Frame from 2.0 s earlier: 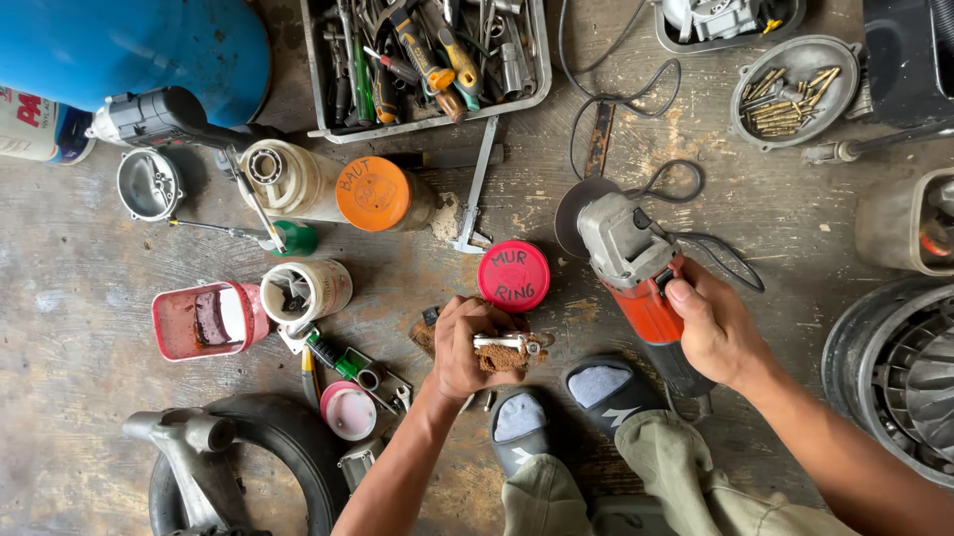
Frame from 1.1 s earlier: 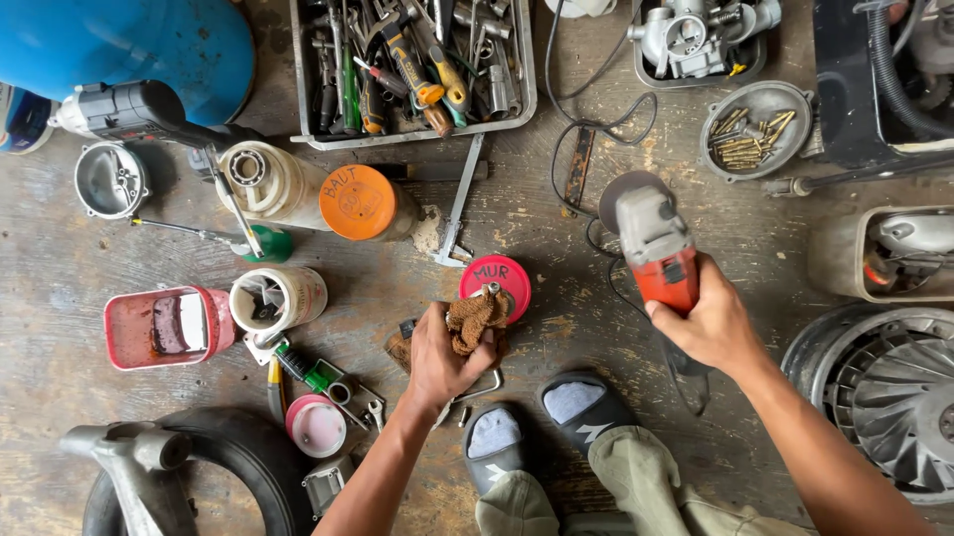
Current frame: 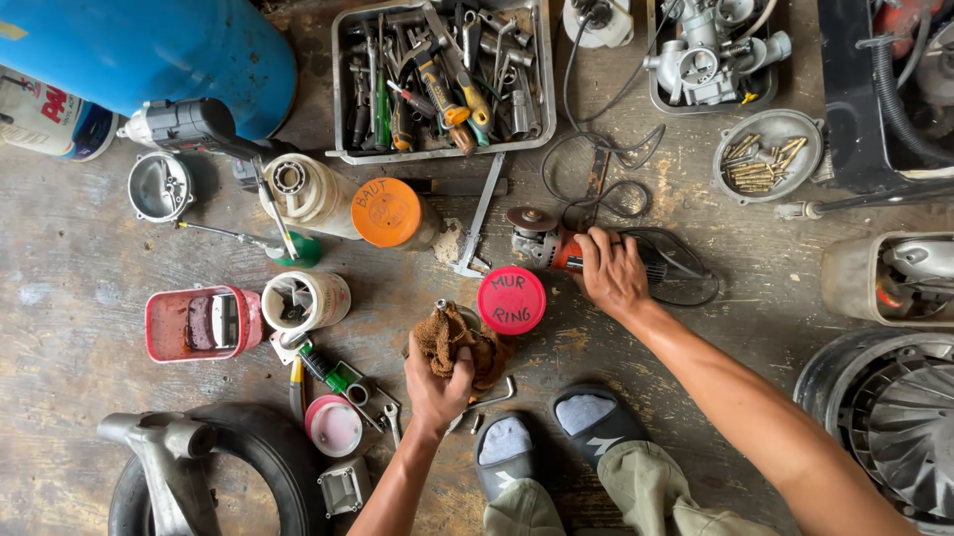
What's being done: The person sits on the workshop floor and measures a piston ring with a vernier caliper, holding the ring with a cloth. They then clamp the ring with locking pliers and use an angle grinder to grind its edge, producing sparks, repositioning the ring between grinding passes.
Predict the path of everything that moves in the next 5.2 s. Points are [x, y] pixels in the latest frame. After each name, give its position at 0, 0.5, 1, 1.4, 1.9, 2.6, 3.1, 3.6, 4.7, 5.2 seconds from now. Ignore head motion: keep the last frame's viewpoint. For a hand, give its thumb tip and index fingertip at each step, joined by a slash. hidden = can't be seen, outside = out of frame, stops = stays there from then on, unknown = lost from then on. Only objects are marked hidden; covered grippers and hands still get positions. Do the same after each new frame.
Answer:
red angle grinder: [566, 249] [566, 245] [553, 240] [551, 238] [499, 277] stops
steel vernier caliper: [483, 213] [483, 213] [483, 213] [483, 213] [483, 213] [490, 171] [403, 320] [221, 348] [370, 382] [356, 383]
brown cloth: [447, 341] [431, 342] [343, 353] [327, 350] [340, 342] [375, 376] [335, 454] [48, 533] [158, 506] [151, 494]
locking pliers with small metal ring: [446, 310] [430, 312] [361, 310] [290, 308] [324, 297] [362, 332] [313, 411] outside [133, 464] [124, 453]
left hand: [460, 352]/[448, 329] [445, 358]/[433, 329] [352, 356]/[328, 332] [334, 354]/[309, 327] [361, 346]/[330, 318] [380, 390]/[346, 374] [338, 466]/[306, 446] outside/[6, 516] [191, 507]/[160, 497] [184, 504]/[157, 488]
right hand: [578, 268]/[582, 237] [577, 267]/[582, 234] [571, 268]/[576, 235] [576, 268]/[579, 233] [542, 265]/[536, 248] [464, 233]/[468, 240] [400, 313]/[388, 306] [219, 400]/[198, 372] [373, 402]/[373, 373] [357, 394]/[356, 375]

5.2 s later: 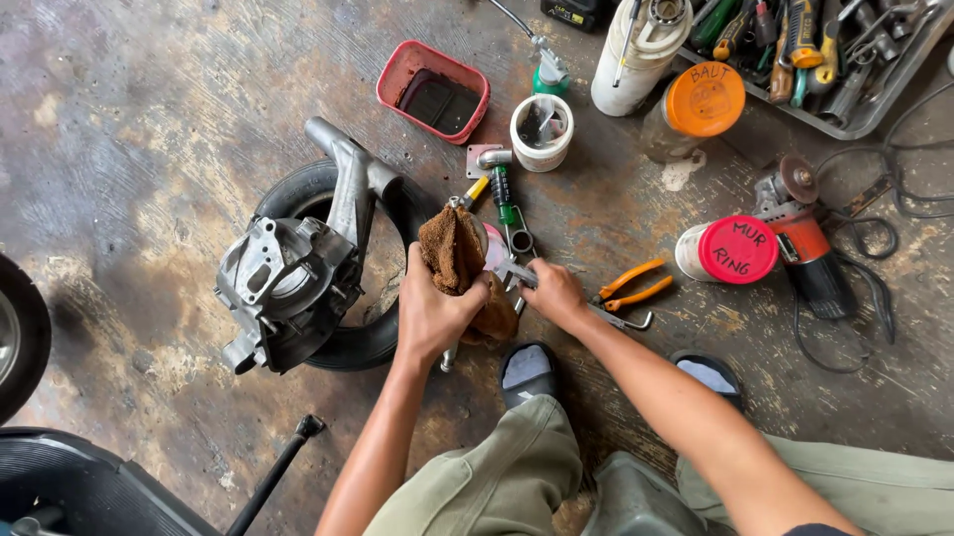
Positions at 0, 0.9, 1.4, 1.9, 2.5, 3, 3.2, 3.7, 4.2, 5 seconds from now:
steel vernier caliper: [528, 278] [891, 357] [917, 415] [922, 384] outside [937, 451] [934, 455] outside outside outside
brown cloth: [455, 253] [769, 430] [814, 488] [809, 495] [795, 488] [815, 503] [822, 509] [817, 510] [804, 507] [802, 506]
locking pliers with small metal ring: [459, 207] [687, 331] [737, 385] [712, 396] [689, 413] [696, 424] [701, 426] [696, 424] [692, 419] [691, 416]
left hand: [490, 279]/[448, 252] [734, 386]/[698, 312] [815, 421]/[791, 361] [801, 429]/[768, 368] [775, 445]/[740, 370] [783, 460]/[753, 384] [786, 459]/[759, 388] [783, 465]/[759, 377] [779, 465]/[752, 360] [777, 456]/[754, 359]
right hand: [524, 288]/[532, 272] [823, 381]/[822, 344] [850, 429]/[844, 389] [891, 405]/[866, 354] [936, 455]/[935, 377] [928, 464]/[914, 396] [922, 464]/[907, 401] [943, 491]/[936, 429] outside outside

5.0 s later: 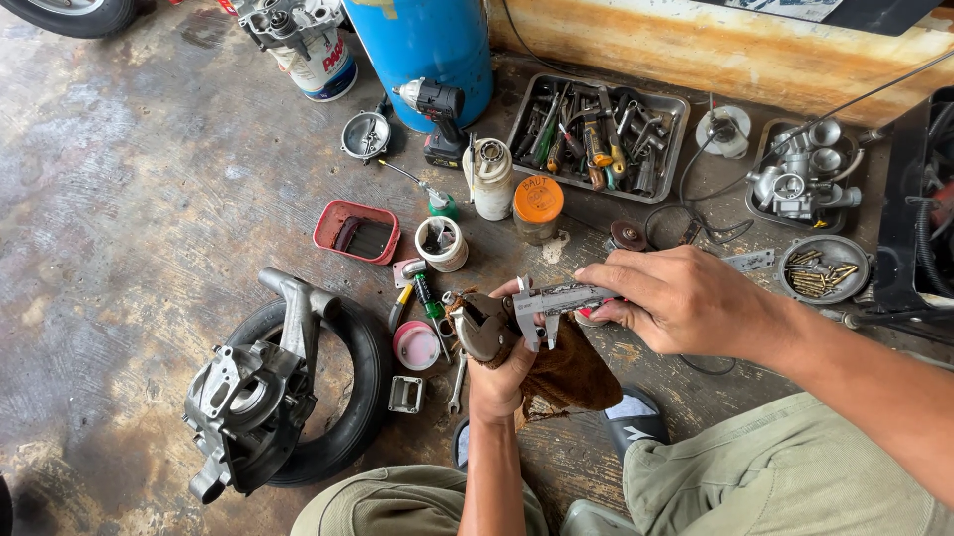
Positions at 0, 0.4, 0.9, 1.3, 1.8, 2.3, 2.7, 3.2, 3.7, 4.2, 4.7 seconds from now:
steel vernier caliper: [577, 296] [577, 296] [591, 271] [581, 283] [573, 303] [577, 301] [576, 301] [573, 299] [574, 298] [574, 298] [582, 274]
brown cloth: [569, 372] [569, 372] [516, 345] stops
locking pliers with small metal ring: [483, 328] [483, 328] [528, 331] [532, 332] [536, 341] [539, 339] [539, 339] [537, 336] [537, 335] [537, 335] [528, 329]
left hand: [537, 336]/[517, 282] [536, 336]/[519, 283] [545, 329]/[522, 291] [557, 340]/[516, 291] [556, 334]/[514, 290] [566, 339]/[515, 289] [562, 334]/[515, 290] [569, 335]/[514, 291] [567, 336]/[513, 292] [566, 334]/[516, 293] [546, 330]/[512, 290]
right hand: [596, 310]/[584, 281] [597, 309]/[585, 280] [612, 302]/[603, 251] [619, 316]/[596, 265] [613, 329]/[585, 283] [614, 325]/[588, 287] [616, 323]/[587, 287] [606, 318]/[581, 281] [607, 317]/[582, 281] [607, 316]/[582, 280] [615, 298]/[591, 255]

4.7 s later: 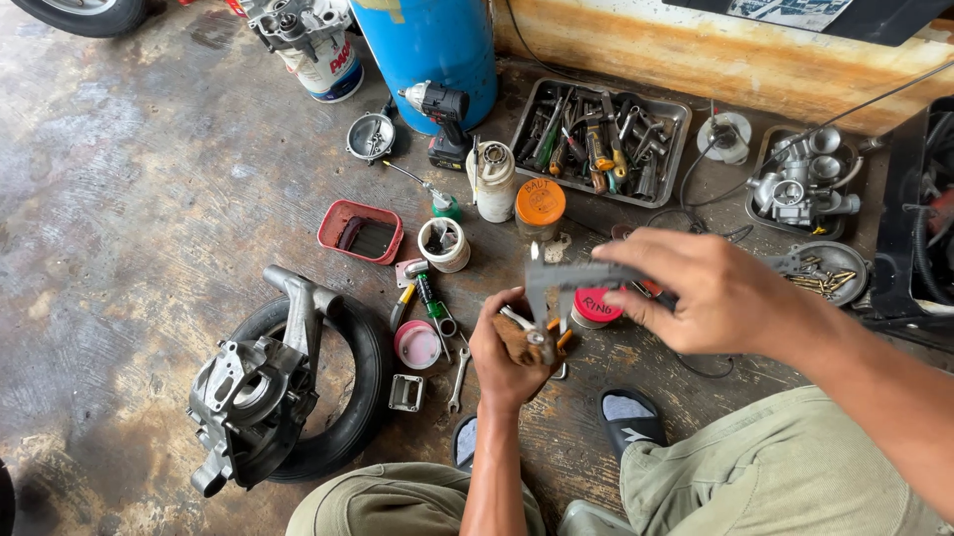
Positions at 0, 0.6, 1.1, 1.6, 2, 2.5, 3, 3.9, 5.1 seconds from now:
steel vernier caliper: [586, 275] [609, 243] [608, 248] [597, 258] [597, 264] [594, 267] [595, 266] [594, 267] [602, 227]
brown cloth: [519, 344] [567, 382] [564, 376] [556, 374] [525, 353] [527, 352] [529, 351] [529, 348] [527, 323]
locking pliers with small metal ring: [531, 332] [482, 352] [478, 346] [523, 349] [544, 347] [544, 346] [545, 342] [546, 339] [554, 314]
left hand: [549, 333]/[516, 292] [542, 350]/[518, 304] [538, 345]/[515, 300] [560, 346]/[537, 301] [565, 341]/[540, 303] [560, 344]/[539, 304] [561, 341]/[538, 303] [562, 342]/[539, 303] [555, 339]/[530, 300]
right hand: [618, 300]/[595, 257] [628, 274]/[619, 230] [628, 277]/[620, 233] [623, 287]/[611, 238] [623, 290]/[609, 243] [620, 293]/[605, 246] [620, 293]/[605, 247] [622, 294]/[604, 247] [621, 258]/[618, 209]

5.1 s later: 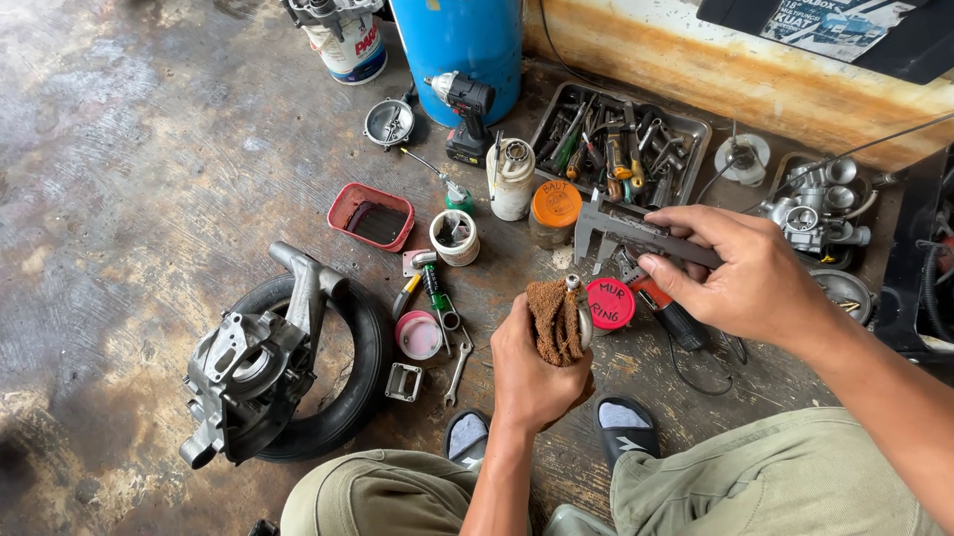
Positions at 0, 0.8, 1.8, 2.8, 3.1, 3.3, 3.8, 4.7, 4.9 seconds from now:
steel vernier caliper: [638, 234] [638, 230] [620, 262] [617, 271] [617, 277] [618, 279] [617, 302] [622, 293] [619, 294]
brown cloth: [553, 322] [550, 331] [556, 335] [559, 336] [559, 338] [558, 342] [556, 359] stops
locking pliers with small metal ring: [581, 316] [565, 312] [579, 330] [582, 331] [584, 337] [583, 345] [584, 365] stops
left hand: [580, 340]/[558, 300] [582, 348]/[566, 320] [587, 360]/[576, 326] [589, 358]/[578, 325] [586, 357]/[578, 319] [586, 362]/[574, 319] [583, 368]/[575, 314] [589, 368]/[581, 313] [589, 364]/[583, 318]
right hand: [654, 267]/[656, 218] [654, 264]/[656, 212] [649, 294]/[640, 251] [656, 291]/[637, 259] [657, 297]/[638, 264] [658, 300]/[637, 264] [663, 319]/[644, 280] [666, 312]/[644, 277] [666, 309]/[639, 278]

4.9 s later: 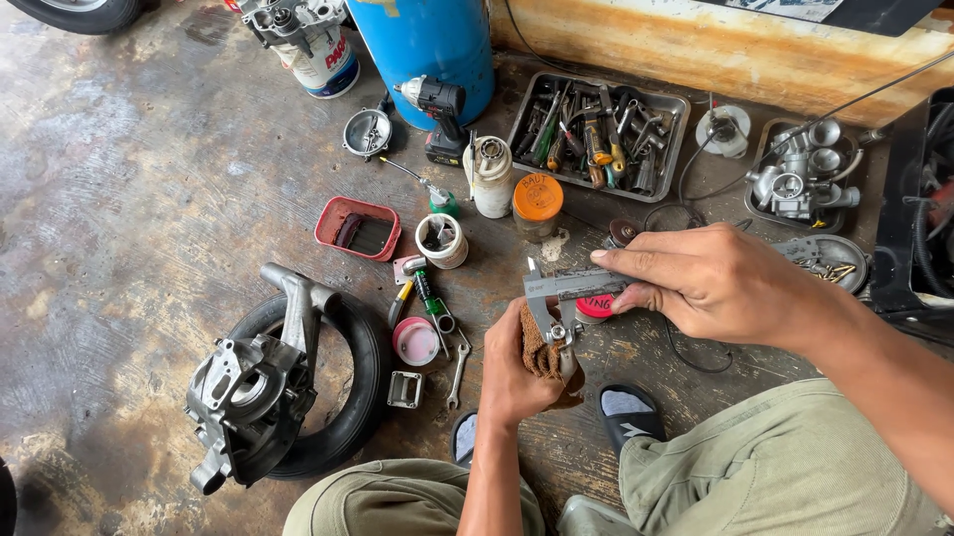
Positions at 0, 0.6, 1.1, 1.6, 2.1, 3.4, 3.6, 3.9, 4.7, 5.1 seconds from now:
steel vernier caliper: [581, 283] [580, 278] [578, 262] [574, 253] [574, 257] [576, 259] [577, 257] [575, 257] [576, 292] [576, 289]
brown cloth: [540, 350] [540, 344] [540, 330] [544, 332] [560, 386] [563, 386] [547, 337] [540, 330] [523, 349] [523, 345]
locking pliers with small metal ring: [565, 350] [564, 342] [564, 318] [560, 313] [554, 316] [559, 319] [562, 321] [564, 323] [541, 341] [543, 337]
left hand: [567, 354]/[556, 309] [569, 350]/[557, 304] [567, 355]/[551, 314] [574, 353]/[562, 328] [577, 361]/[575, 328] [579, 362]/[576, 324] [578, 354]/[564, 324] [572, 345]/[544, 311] [573, 337]/[517, 303] [565, 331]/[516, 302]
right hand: [631, 293]/[599, 266] [630, 286]/[597, 262] [653, 264]/[600, 249] [614, 264]/[596, 241] [608, 259]/[587, 249] [608, 266]/[589, 253] [609, 263]/[590, 250] [610, 271]/[594, 251] [618, 309]/[595, 275] [620, 304]/[596, 272]

